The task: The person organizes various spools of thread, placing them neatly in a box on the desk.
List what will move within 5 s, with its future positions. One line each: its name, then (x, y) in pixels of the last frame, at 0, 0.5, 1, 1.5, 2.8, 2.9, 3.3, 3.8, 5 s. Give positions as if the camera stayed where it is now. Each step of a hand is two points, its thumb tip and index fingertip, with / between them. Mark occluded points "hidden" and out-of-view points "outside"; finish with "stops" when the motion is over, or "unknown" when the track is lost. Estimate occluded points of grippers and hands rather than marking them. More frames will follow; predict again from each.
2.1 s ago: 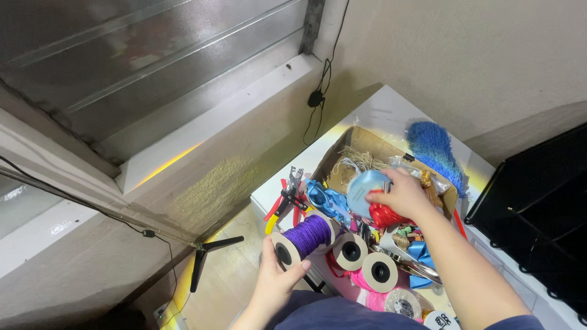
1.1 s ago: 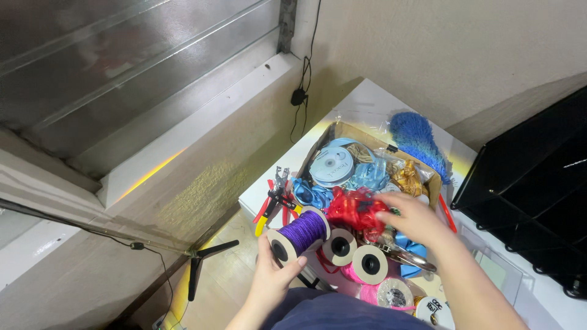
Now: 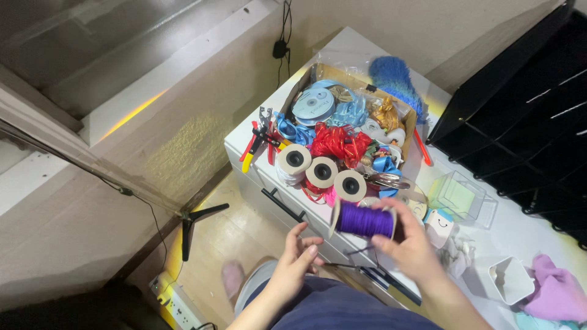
purple cord spool: (364, 221) (357, 176) stops
white handleless drawer: (280, 229) (280, 229) (280, 229) (280, 229) (288, 219) (288, 216) (292, 218) (293, 215) (241, 277)
left hand: (314, 248)/(306, 225) (254, 264)/(254, 255) (211, 257)/(217, 249) (218, 188)/(224, 190) (230, 148)/(233, 149) (231, 152)/(238, 152) (233, 166)/(239, 159) (238, 166)/(237, 153) (241, 278)/(237, 280)
right hand: (372, 239)/(377, 205) (350, 174)/(359, 143) (343, 206)/(359, 189) (328, 290)/(330, 288) (351, 251)/(364, 251) (344, 255)/(358, 255) (345, 259)/(360, 256) (348, 264)/(360, 255) outside

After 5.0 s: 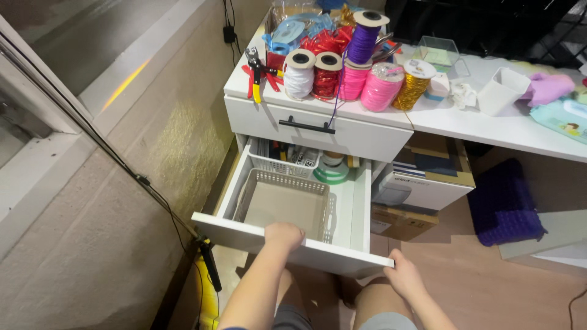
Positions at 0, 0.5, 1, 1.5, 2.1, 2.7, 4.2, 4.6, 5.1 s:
gold cord spool: (414, 85) (414, 85) (414, 85) (414, 85) (414, 85) (414, 85) (410, 92) (408, 146) (361, 246)
white handleless drawer: (293, 240) (289, 254) (290, 254) (284, 248) (282, 249) (289, 255) (288, 261) stops
left hand: (297, 229)/(293, 240) (291, 246)/(288, 257) (304, 245)/(294, 247) (302, 245)/(294, 244) (302, 246)/(294, 245) (301, 247)/(292, 250) (304, 254)/(295, 252) (303, 253)/(294, 252) (299, 246)/(300, 235)
right hand: (391, 270)/(393, 268) (392, 290)/(394, 287) (375, 246)/(369, 240) (318, 226)/(316, 228) (321, 212)/(334, 206) (334, 281)/(338, 269) (401, 83)/(425, 77) (403, 152)/(434, 116) (380, 233)/(378, 225)

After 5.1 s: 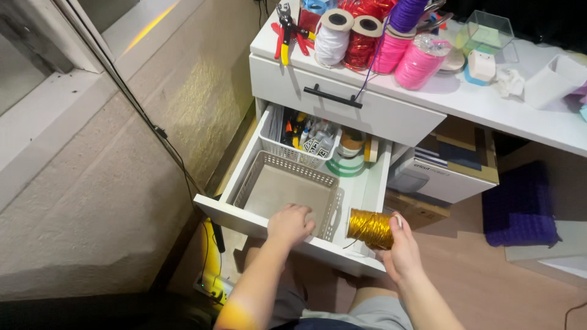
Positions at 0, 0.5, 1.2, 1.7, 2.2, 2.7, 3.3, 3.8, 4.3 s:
gold cord spool: (372, 229) (365, 243) (397, 222) (373, 245) (367, 245) (360, 245) (356, 270) (357, 266) (348, 278)
left hand: (309, 221)/(311, 211) (345, 255)/(349, 271) (354, 274)/(347, 277) (368, 259)/(358, 253) (360, 251)/(353, 249) (362, 260)/(363, 265) (365, 250)/(367, 254) (338, 217)/(340, 219) (351, 255)/(349, 258)
right hand: (395, 219)/(393, 211) (392, 239)/(380, 235) (426, 223)/(395, 220) (400, 248)/(365, 243) (392, 251)/(363, 243) (380, 249)/(365, 244) (356, 261)/(362, 249) (368, 283)/(378, 249) (361, 305)/(356, 299)

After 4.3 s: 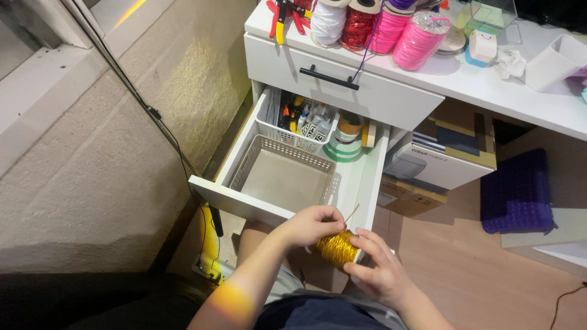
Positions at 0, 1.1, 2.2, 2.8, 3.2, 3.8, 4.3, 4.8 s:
gold cord spool: (339, 248) (362, 234) (360, 236) (363, 233) (364, 235) (365, 234) (359, 219) (349, 210)
left hand: (343, 226)/(341, 229) (351, 214)/(351, 217) (353, 222)/(359, 217) (354, 222)/(358, 219) (353, 224)/(358, 221) (352, 225)/(356, 221) (330, 196)/(333, 189) (295, 192)/(283, 191)
right hand: (352, 273)/(346, 266) (364, 250)/(370, 247) (367, 218)/(364, 223) (371, 221)/(368, 225) (367, 221)/(362, 216) (361, 211)/(358, 214) (373, 228)/(372, 201) (355, 224)/(350, 194)

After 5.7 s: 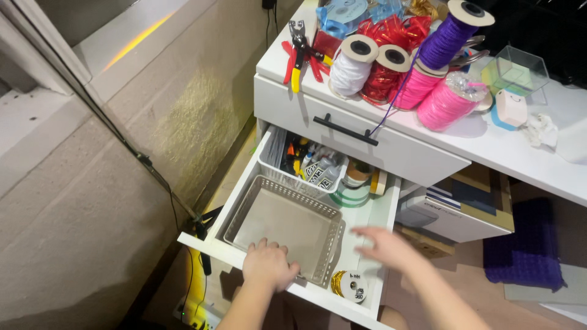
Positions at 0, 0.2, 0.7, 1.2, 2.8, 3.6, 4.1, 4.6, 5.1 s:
purple cord spool: (450, 39) (450, 39) (450, 39) (450, 39) (446, 35) (373, 271) (409, 284) (374, 326) (385, 290)
plastic-wrapped pink cord spool: (450, 103) (450, 103) (448, 121) (356, 253) stops
left hand: (295, 261)/(282, 256) (294, 260)/(280, 256) (293, 261)/(282, 256) (293, 262)/(283, 256) (293, 262)/(281, 260) (302, 250)/(295, 238) (378, 309)/(381, 321) (362, 294)/(357, 299) (385, 328)/outside
right hand: (356, 251)/(349, 230) (421, 145)/(436, 126) (439, 134)/(465, 135) (353, 264)/(357, 235) (435, 34)/(458, 11) (383, 270)/(398, 240) (425, 296)/(439, 279) (393, 325)/(390, 290) (399, 294)/(404, 282)

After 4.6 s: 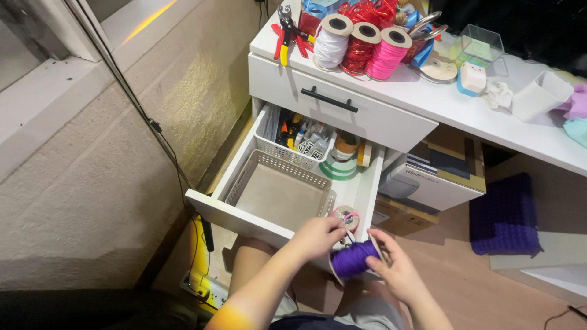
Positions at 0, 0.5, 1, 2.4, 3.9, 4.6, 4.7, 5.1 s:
purple cord spool: (356, 259) (366, 233) (368, 255) (326, 224) (324, 223) (332, 212) (332, 212) hidden
left hand: (345, 233)/(342, 239) (364, 258)/(358, 261) (349, 258)/(350, 256) (307, 248)/(299, 239) stops
right hand: (370, 254)/(370, 231) (378, 236)/(384, 229) (383, 257)/(378, 230) (327, 232)/(319, 211) (322, 231)/(325, 211) (334, 211)/(339, 200) (334, 211)/(337, 199) (306, 234)/(304, 227)

